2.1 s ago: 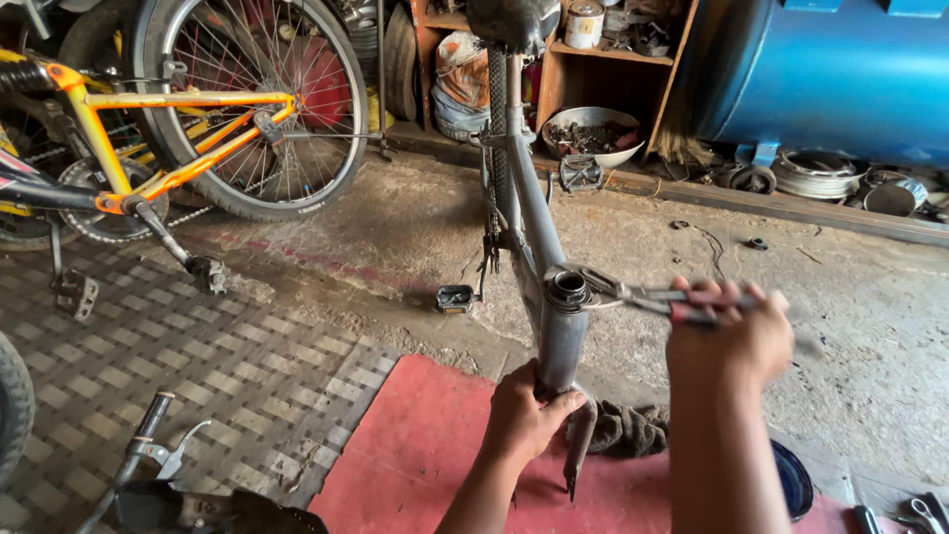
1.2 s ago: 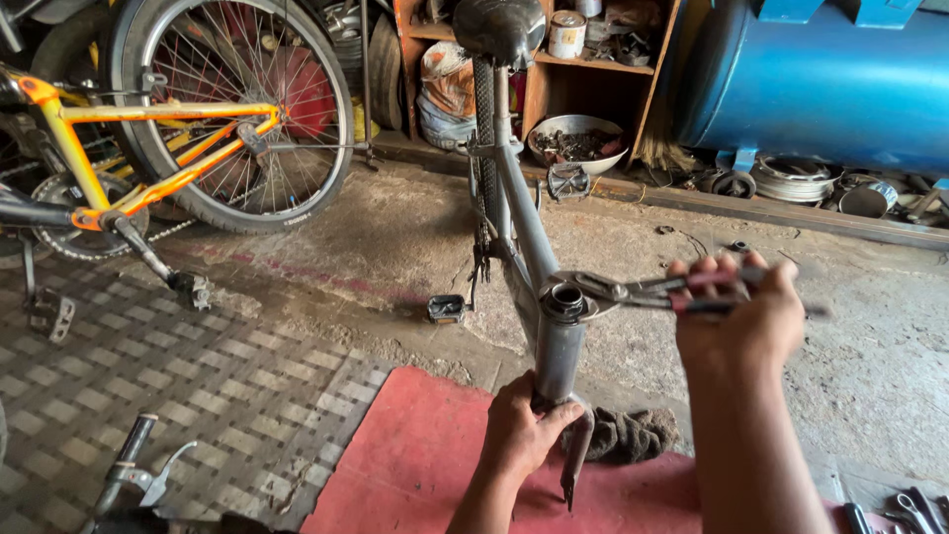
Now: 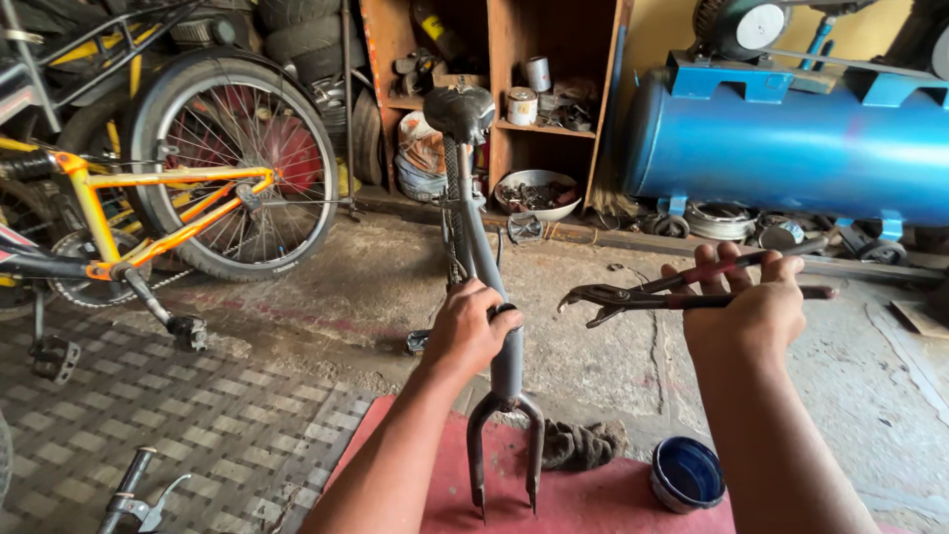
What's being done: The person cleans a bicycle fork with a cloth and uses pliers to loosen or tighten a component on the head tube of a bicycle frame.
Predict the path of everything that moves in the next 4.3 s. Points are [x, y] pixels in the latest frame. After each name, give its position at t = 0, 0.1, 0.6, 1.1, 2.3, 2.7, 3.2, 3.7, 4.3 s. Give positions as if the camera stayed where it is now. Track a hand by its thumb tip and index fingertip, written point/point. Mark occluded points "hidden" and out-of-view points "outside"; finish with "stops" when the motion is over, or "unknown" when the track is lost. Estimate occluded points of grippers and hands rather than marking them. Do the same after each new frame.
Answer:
red-handled slip-joint pliers: [667, 295] [658, 285] [517, 223] [450, 238] [456, 235] [460, 211] [506, 204] stops
grey bicycle frame with fork: [498, 319] [501, 314] [475, 310] stops
left hand: [518, 315]/[499, 306] [522, 304]/[506, 297] [436, 215]/[452, 219] [423, 196]/[445, 209] [398, 204]/[417, 205] [418, 182]/[436, 184] [478, 205]/[492, 211] [480, 201]/[496, 205] [473, 200]/[485, 207]
right hand: [803, 265]/[766, 251] [797, 261]/[762, 244] [709, 186]/[611, 178] [481, 273]/[474, 280] [576, 303]/[553, 239] [551, 300]/[549, 284] [550, 265]/[537, 266] [547, 262]/[547, 275] [554, 261]/[540, 254]

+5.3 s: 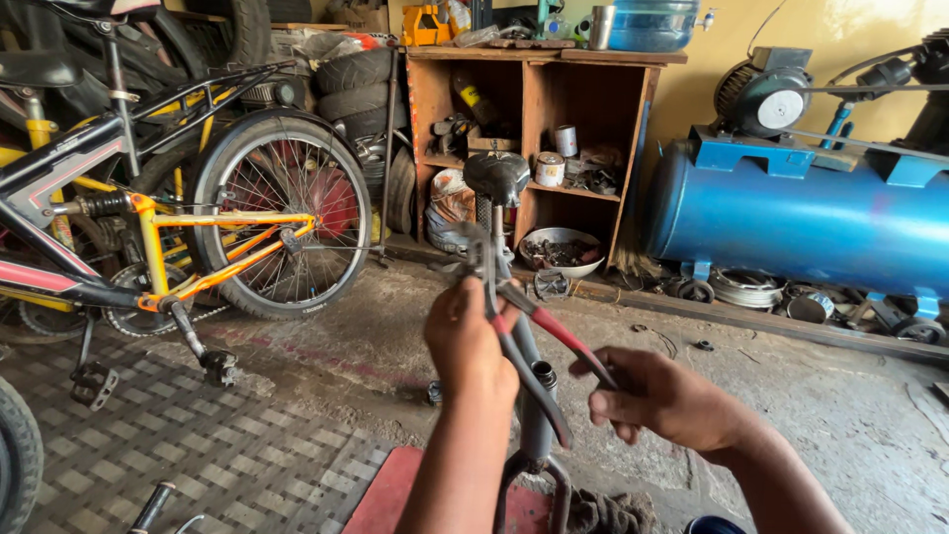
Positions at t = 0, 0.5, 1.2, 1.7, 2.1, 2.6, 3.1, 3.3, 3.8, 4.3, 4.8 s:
red-handled slip-joint pliers: [512, 304] [534, 289] [532, 290] [516, 310] [581, 330] [654, 341] [599, 359] [590, 358] [633, 399] [597, 361] [622, 391]
left hand: [469, 282]/[481, 278] [504, 280]/[516, 286] [502, 282]/[511, 290] [482, 289]/[494, 290] [507, 298]/[518, 295] [528, 396]/[511, 399] [572, 479]/[546, 460] [563, 478]/[543, 462] [568, 482]/[550, 469] [572, 492]/[539, 473] [572, 483]/[540, 472]
right hand: [588, 402]/[569, 377] [599, 360]/[592, 355] [591, 366]/[579, 349] [591, 379]/[589, 327] [632, 350]/[639, 332] [761, 321]/[733, 311] [674, 342]/[627, 325] [658, 336]/[628, 325] [734, 403]/[702, 403] [656, 327]/[625, 325] [709, 384]/[693, 385]

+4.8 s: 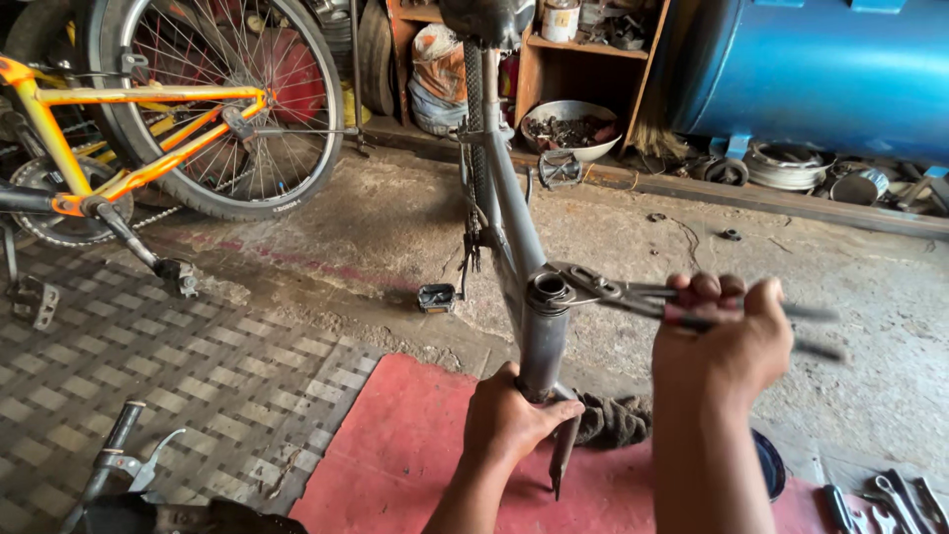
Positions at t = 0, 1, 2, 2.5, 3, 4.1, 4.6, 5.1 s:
red-handled slip-joint pliers: [652, 301] [599, 260] [600, 257] [608, 257] [664, 309] [618, 263] [630, 269] [614, 260]
right hand: [779, 293]/[755, 294] [638, 211]/[627, 217] [653, 195]/[629, 196] [659, 200]/[649, 199] [799, 293]/[769, 293] [706, 207]/[687, 218] [742, 233]/[686, 219] [679, 206]/[665, 210]

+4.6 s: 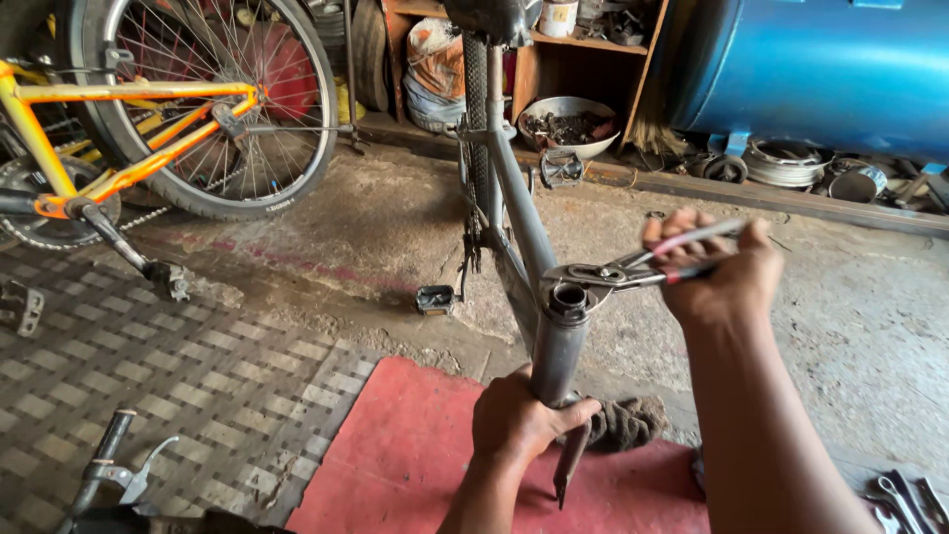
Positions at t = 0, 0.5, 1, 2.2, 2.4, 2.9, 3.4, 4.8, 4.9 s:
red-handled slip-joint pliers: [645, 268] [628, 257] [685, 312] [671, 300] [681, 298] [704, 288] [778, 327] [689, 276] [644, 262]
left hand: [597, 409]/[558, 388] [599, 407]/[559, 384] [597, 409]/[555, 386] [594, 412]/[555, 394] [599, 416]/[552, 387] [603, 439]/[595, 435] [584, 422]/[574, 419] stops
right hand: [765, 232]/[706, 217] [695, 202]/[681, 207] [832, 291]/[789, 290] [775, 253]/[750, 256] [776, 254]/[753, 259] [766, 237]/[744, 246] [851, 301]/[804, 305] [761, 235]/[718, 230] [707, 207]/[663, 208]

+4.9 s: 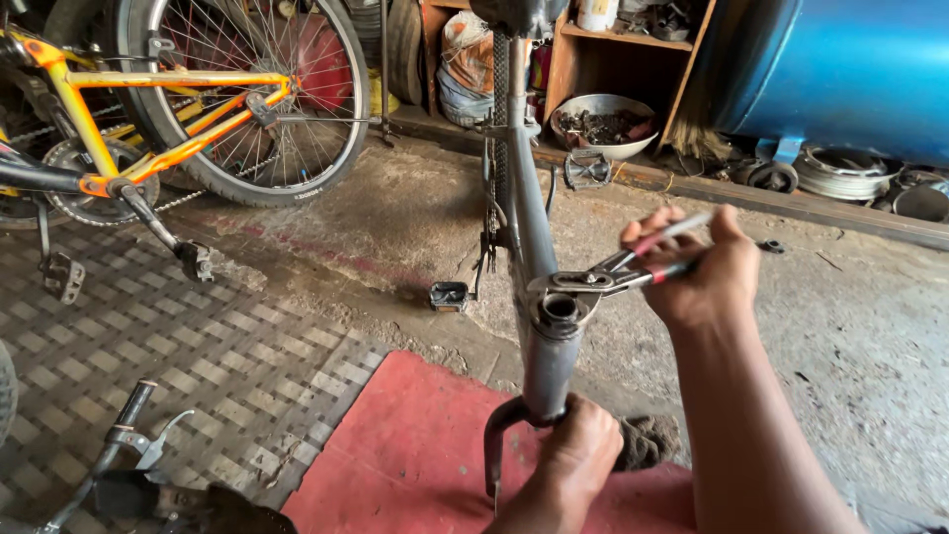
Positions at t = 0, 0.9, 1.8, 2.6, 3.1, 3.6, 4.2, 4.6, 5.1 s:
red-handled slip-joint pliers: [626, 270] [701, 293] [650, 279] [745, 352] [550, 486] [550, 486] hidden hidden hidden
grey bicycle frame with fork: [547, 326] [565, 315] [555, 320] [554, 325] [566, 328] [576, 283] outside outside outside
left hand: [592, 433]/[580, 433] [585, 433]/[570, 437] [579, 431]/[570, 434] [514, 444]/[481, 432] [536, 419]/[536, 413] [542, 385]/[528, 399] [585, 162]/[569, 190] [490, 136]/[508, 233] [491, 138]/[515, 213]
right hand: [735, 217]/[686, 215] [850, 277]/[815, 277] [766, 235]/[754, 249] [843, 305]/[810, 314] [616, 406]/[594, 402] [628, 353]/[581, 359] [757, 147]/[662, 240] outside/[675, 129] [589, 120]/[623, 158]

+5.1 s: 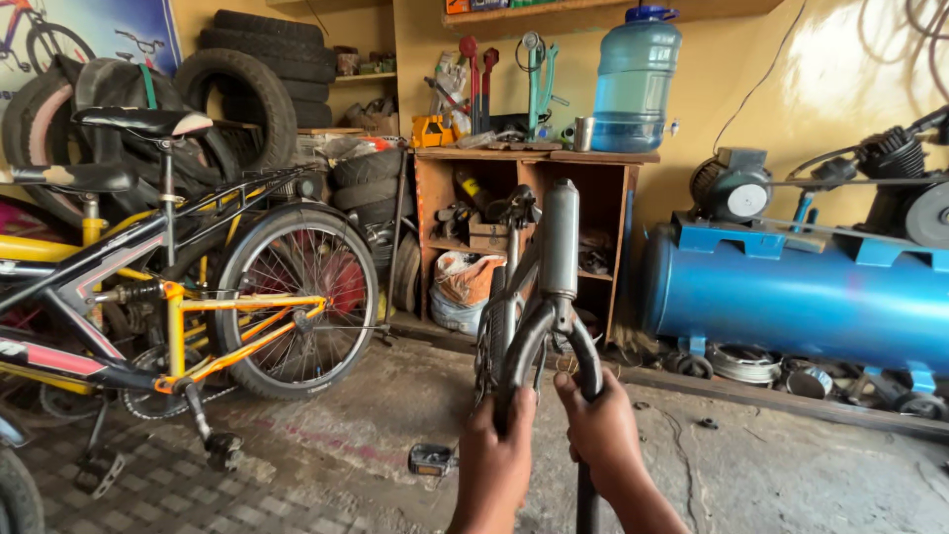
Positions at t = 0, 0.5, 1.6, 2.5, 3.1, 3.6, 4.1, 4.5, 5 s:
grey bicycle frame with fork: [552, 264] [575, 301] [572, 310] [520, 297] [506, 297] [513, 292] [587, 315] [530, 301] [521, 302]
left hand: [523, 391]/[530, 418] [547, 434]/[539, 439] [566, 453]/[548, 452] [505, 437]/[493, 446] [576, 458]/[561, 474] [544, 438]/[562, 455] [589, 479]/[581, 497] [527, 440]/[516, 467] [501, 421]/[487, 426]
right hand: [556, 378]/[572, 391] [527, 386]/[528, 386] [539, 408]/[545, 404] [533, 403]/[545, 387] [515, 354]/[528, 354] [515, 371]/[525, 356] [579, 397]/[591, 392] [563, 405]/[553, 423] [517, 430]/[528, 437]

